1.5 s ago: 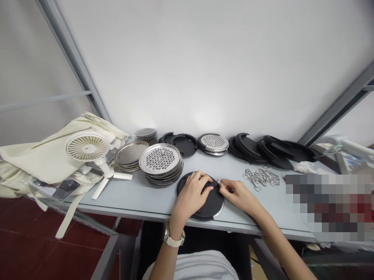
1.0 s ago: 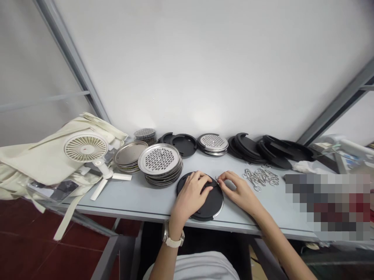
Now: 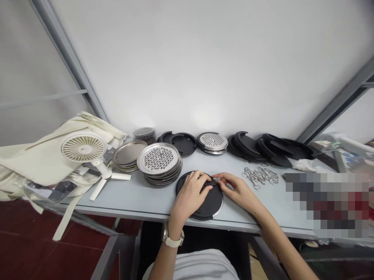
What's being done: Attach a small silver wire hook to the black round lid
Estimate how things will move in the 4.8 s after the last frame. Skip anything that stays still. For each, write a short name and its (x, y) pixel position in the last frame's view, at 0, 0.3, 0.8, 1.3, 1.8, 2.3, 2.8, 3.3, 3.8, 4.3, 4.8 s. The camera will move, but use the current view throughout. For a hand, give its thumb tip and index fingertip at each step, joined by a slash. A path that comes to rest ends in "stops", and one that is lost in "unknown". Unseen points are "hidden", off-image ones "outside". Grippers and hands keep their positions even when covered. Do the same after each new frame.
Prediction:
right hand: (219, 181)/(213, 178) (218, 183)/(213, 180) (219, 183)/(214, 180) (219, 183)/(215, 180) (219, 183)/(215, 180) (219, 183)/(215, 181) (219, 183)/(214, 180) (219, 182)/(214, 180) (216, 181)/(215, 180) (218, 178)/(219, 183) (221, 176)/(218, 179)

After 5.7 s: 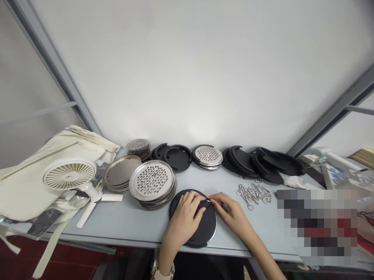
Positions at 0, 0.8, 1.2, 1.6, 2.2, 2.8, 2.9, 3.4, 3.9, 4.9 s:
left hand: (202, 207)/(207, 202) (202, 207)/(206, 203) (200, 207)/(206, 206) (206, 215)/(208, 204) stops

